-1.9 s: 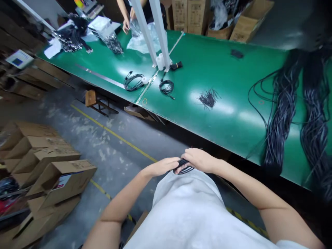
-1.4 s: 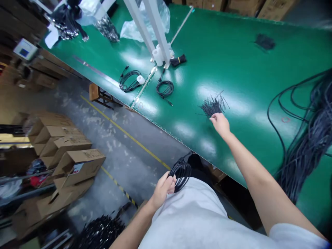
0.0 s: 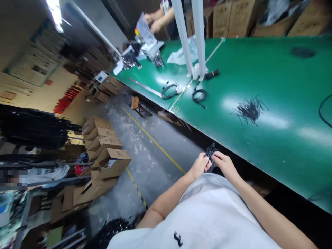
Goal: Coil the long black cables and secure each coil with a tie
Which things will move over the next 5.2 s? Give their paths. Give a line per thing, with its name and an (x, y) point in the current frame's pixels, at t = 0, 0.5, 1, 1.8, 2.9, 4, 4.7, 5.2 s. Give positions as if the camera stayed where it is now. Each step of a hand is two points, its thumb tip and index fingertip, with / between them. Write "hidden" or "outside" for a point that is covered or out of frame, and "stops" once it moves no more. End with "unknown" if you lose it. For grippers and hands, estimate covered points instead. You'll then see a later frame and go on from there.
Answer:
black cable with plugs: (210, 155) (210, 153) (210, 165) (212, 156) (216, 149) (219, 148) (219, 123) (203, 91)
left hand: (210, 154)/(209, 157) (210, 155)/(210, 157) (213, 158)/(213, 159) (212, 152)/(217, 149) (216, 150)/(215, 138) (225, 153)/(218, 145) (208, 117)/(211, 117) (193, 89)/(195, 87)
right hand: (211, 155)/(211, 158) (213, 158)/(209, 160) (211, 160)/(211, 160) (217, 148)/(216, 150) (219, 147)/(217, 148) (223, 144)/(222, 149) (224, 131)/(221, 135) (223, 150)/(220, 155)

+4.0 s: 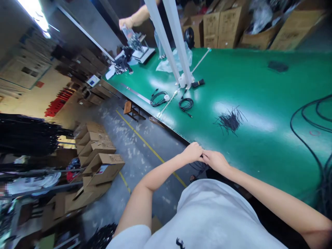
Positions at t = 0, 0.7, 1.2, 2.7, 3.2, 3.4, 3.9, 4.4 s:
black cable with plugs: (200, 160) (199, 138) (189, 102) (187, 105) stops
black cable with plugs: hidden hidden hidden outside outside outside outside (289, 200)
left hand: (208, 164)/(202, 156) (191, 130)/(194, 129) (180, 99)/(183, 97) (255, 248)/outside outside outside outside (250, 245)/(246, 248)
right hand: (205, 155)/(205, 160) (205, 144)/(203, 147) (207, 160)/(205, 164) unknown

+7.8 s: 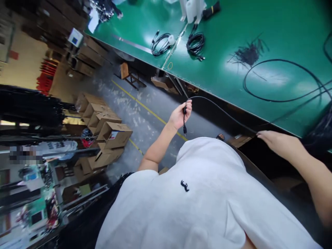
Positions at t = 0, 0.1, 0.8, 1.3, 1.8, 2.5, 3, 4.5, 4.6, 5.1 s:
black cable with plugs: (218, 107) (207, 108) (221, 127) (194, 116) (212, 128) (196, 114) (173, 97) (191, 111) (205, 121) (208, 131)
left hand: (186, 104)/(190, 100) (195, 107)/(199, 105) (222, 125)/(222, 131) (192, 106)/(200, 98) (217, 127)/(226, 130) (191, 102)/(199, 101) (155, 87)/(158, 76) (199, 108)/(204, 110) (214, 122)/(216, 126) (204, 124)/(206, 132)
right hand: (258, 134)/(255, 134) (243, 142)/(239, 140) (231, 119)/(227, 121) (226, 147)/(221, 145) (222, 119)/(213, 115) (228, 153)/(230, 152) unknown

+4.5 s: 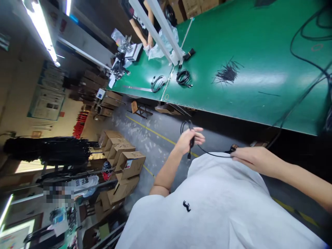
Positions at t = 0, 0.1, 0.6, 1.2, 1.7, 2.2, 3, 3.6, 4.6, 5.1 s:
black cable with plugs: (188, 131) (203, 138) (208, 148) (195, 138) (198, 135) (230, 136) (229, 133) (202, 120) (214, 124) (203, 131)
left hand: (193, 128)/(199, 128) (211, 138)/(214, 141) (204, 140)/(206, 148) (183, 127)/(191, 124) (202, 129)/(206, 131) (232, 134)/(230, 142) (231, 129)/(238, 133) (190, 118)/(188, 127) (209, 129)/(208, 137) (198, 128)/(197, 134)

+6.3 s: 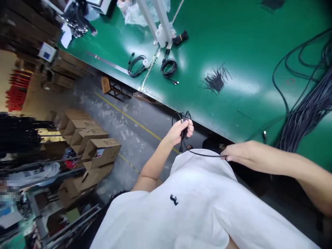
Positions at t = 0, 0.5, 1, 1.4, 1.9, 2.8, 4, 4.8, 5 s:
black cable with plugs: (183, 128) (174, 146) (159, 133) (190, 143) (170, 133) (197, 154) (198, 153) (196, 158) (197, 148)
left hand: (190, 120)/(190, 125) (176, 149)/(178, 152) (163, 123)/(164, 127) (192, 148)/(190, 150) (151, 126)/(159, 126) (199, 154)/(202, 158) (201, 157)/(199, 156) (205, 164)/(201, 167) (204, 154)/(198, 153)

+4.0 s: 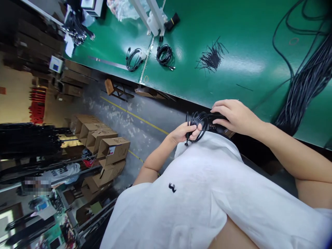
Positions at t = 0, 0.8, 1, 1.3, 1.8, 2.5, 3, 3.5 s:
black cable with plugs: (198, 125) (196, 131) (197, 124) (205, 131) (189, 113) (195, 111) (192, 128) (193, 126)
black twist tie: (245, 87) (245, 87) (245, 87) (245, 87) (244, 92) (199, 113) hidden hidden
left hand: (200, 126)/(199, 129) (203, 131)/(202, 138) (204, 126)/(198, 128) (205, 132)/(203, 139) (191, 116)/(191, 121) (200, 119)/(199, 113) (199, 120)/(197, 124) (201, 115)/(200, 111)
right hand: (213, 120)/(208, 112) (200, 125)/(199, 127) (202, 121)/(202, 121) (209, 131)/(205, 130) (244, 94)/(248, 94) (195, 115)/(197, 118) (195, 123)/(196, 122) (197, 118)/(200, 117)

